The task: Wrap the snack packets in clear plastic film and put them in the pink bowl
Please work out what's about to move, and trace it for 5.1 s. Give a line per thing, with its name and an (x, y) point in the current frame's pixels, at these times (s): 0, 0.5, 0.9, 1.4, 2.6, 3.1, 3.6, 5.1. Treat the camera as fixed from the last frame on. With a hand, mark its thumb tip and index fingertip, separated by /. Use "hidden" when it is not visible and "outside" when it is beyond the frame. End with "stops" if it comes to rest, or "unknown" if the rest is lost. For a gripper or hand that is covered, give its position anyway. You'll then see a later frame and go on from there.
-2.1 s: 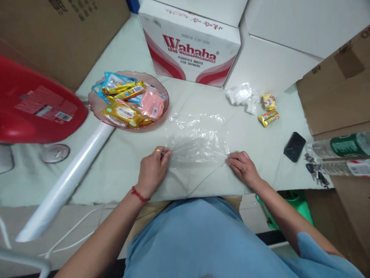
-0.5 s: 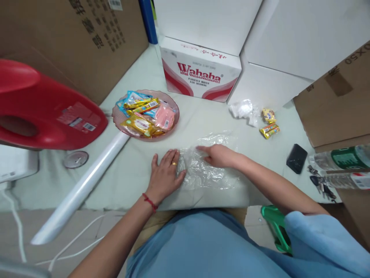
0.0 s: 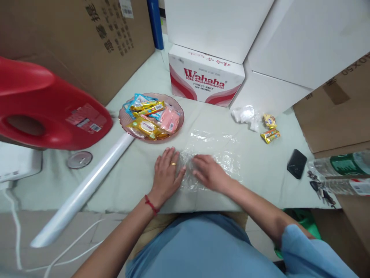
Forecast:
clear plastic film sheet: (213, 158) (216, 162) (208, 163) (209, 166) (203, 170) stops
yellow snack packet with barcode: (146, 127) (146, 127) (146, 127) (146, 127) (143, 123) (201, 132) (204, 153) (202, 156)
left hand: (183, 166)/(180, 153) (198, 150)/(200, 141) (198, 153)/(196, 139) (191, 163)/(191, 146) (189, 162)/(188, 150) (190, 161)/(190, 146) stops
right hand: (194, 169)/(190, 158) (186, 192)/(182, 179) (216, 173)/(214, 159) (238, 168)/(236, 156) (148, 122)/(149, 118) (203, 137)/(205, 131) (207, 159)/(204, 151) unknown

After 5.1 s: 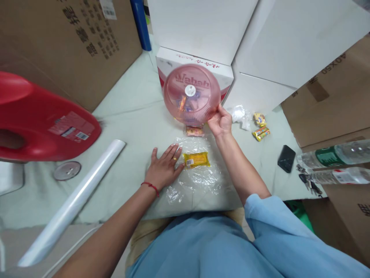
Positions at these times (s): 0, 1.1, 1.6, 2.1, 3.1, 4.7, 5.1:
long yellow-orange snack packet: (261, 134) (262, 130) (263, 134) (262, 153) (263, 147) stops
small square yellow snack packet: (260, 120) (260, 120) (260, 120) (260, 120) (257, 119) (257, 130) (257, 130)
crumpled clear plastic film piece: (247, 121) (247, 121) (247, 121) (247, 121) (247, 121) (238, 119) (241, 115)
whitish wad of plastic film: (237, 114) (237, 114) (237, 114) (237, 114) (237, 114) (237, 114) (227, 109)

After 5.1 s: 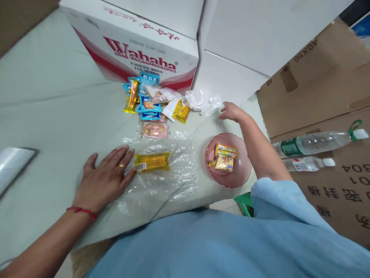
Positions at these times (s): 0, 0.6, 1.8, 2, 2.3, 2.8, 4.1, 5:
clear plastic film sheet: (159, 176) (159, 176) (159, 176) (159, 176) (159, 176) (158, 174) (152, 154) (144, 161)
pink bowl: (228, 160) (229, 149) (231, 120) stops
yellow snack packet with barcode: (153, 162) (153, 162) (155, 166) (154, 166) (156, 166) (158, 166) (146, 169) (149, 169)
left hand: (132, 168)/(132, 151) (133, 168)/(134, 151) (131, 177)/(134, 154) (123, 174)/(127, 152) (115, 175)/(119, 153) (114, 210)/(125, 196) (128, 183)/(143, 172) (142, 173)/(152, 172)
right hand: (215, 117)/(219, 107) (232, 175)/(225, 171) (169, 176)/(162, 159) (157, 170)/(148, 160) (158, 173)/(152, 159) (182, 198)/(179, 188) (151, 171)/(145, 168) (156, 176)/(142, 170)

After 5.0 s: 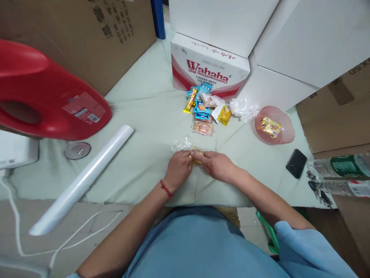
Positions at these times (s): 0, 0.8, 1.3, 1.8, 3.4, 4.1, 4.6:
clear plastic film sheet: (191, 151) (202, 159) (209, 163) (198, 155) (276, 134) (282, 133) (282, 133)
yellow snack packet with barcode: (196, 157) (199, 157) (203, 159) (198, 155) (276, 134) (282, 133) (282, 133)
crumpled clear plastic film piece: (250, 113) (250, 113) (250, 113) (250, 113) (250, 113) (250, 113) (210, 146)
left hand: (191, 159)/(197, 160) (190, 154)/(193, 153) (202, 172)/(209, 163) (202, 173)/(209, 164) (181, 180)/(184, 176) (177, 184)/(182, 180) (208, 147)/(206, 144)
right hand: (202, 164)/(192, 157) (202, 169)/(195, 169) (230, 165)/(232, 160) (202, 151)/(203, 153) (273, 125)/(276, 127) (248, 124)/(246, 125) (213, 144)/(214, 146)

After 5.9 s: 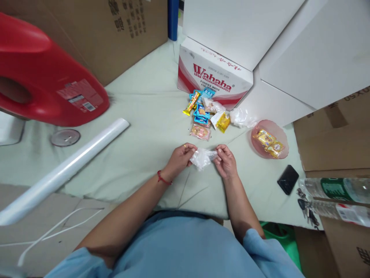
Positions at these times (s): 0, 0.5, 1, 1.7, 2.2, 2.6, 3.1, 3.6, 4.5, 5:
crumpled clear plastic film piece: (202, 158) (203, 157) (208, 160) (209, 157) (204, 152) (206, 144) (200, 146) (199, 148) (205, 155) (194, 160)
left hand: (199, 148)/(197, 150) (199, 154)/(195, 150) (200, 156)/(196, 150) (207, 170)/(206, 162) (199, 156)/(200, 157) (190, 147)/(189, 146) (196, 144)/(192, 153) (182, 137)/(182, 149) (185, 145)/(179, 140) (209, 170)/(204, 172)
right hand: (218, 150)/(218, 149) (216, 150)/(215, 146) (220, 152)/(220, 150) (219, 151)/(220, 149) (213, 149)/(215, 149) (222, 148)/(224, 147) (200, 161)/(205, 151) (223, 149)/(223, 149) (231, 157)/(233, 160) (200, 195)/(196, 195)

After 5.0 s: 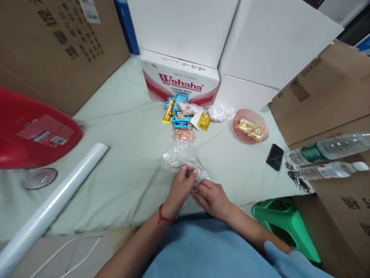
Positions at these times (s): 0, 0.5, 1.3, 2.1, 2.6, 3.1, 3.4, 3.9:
crumpled clear plastic film piece: (184, 164) (185, 163) (190, 174) (198, 172) (194, 163) (202, 167) (204, 171) (215, 171)
left hand: (197, 169)/(194, 173) (185, 173)/(187, 175) (163, 187)/(172, 185) (189, 168)/(182, 155) (171, 154)/(166, 148) (183, 173)/(184, 157) (180, 164)/(179, 154) (200, 161)/(201, 159)
right hand: (195, 195)/(192, 196) (195, 155)/(196, 146) (203, 164)/(207, 164) (213, 156)/(215, 157) (214, 147)/(218, 149) (226, 149)/(227, 148) (223, 153)/(221, 152) (215, 159)/(211, 150)

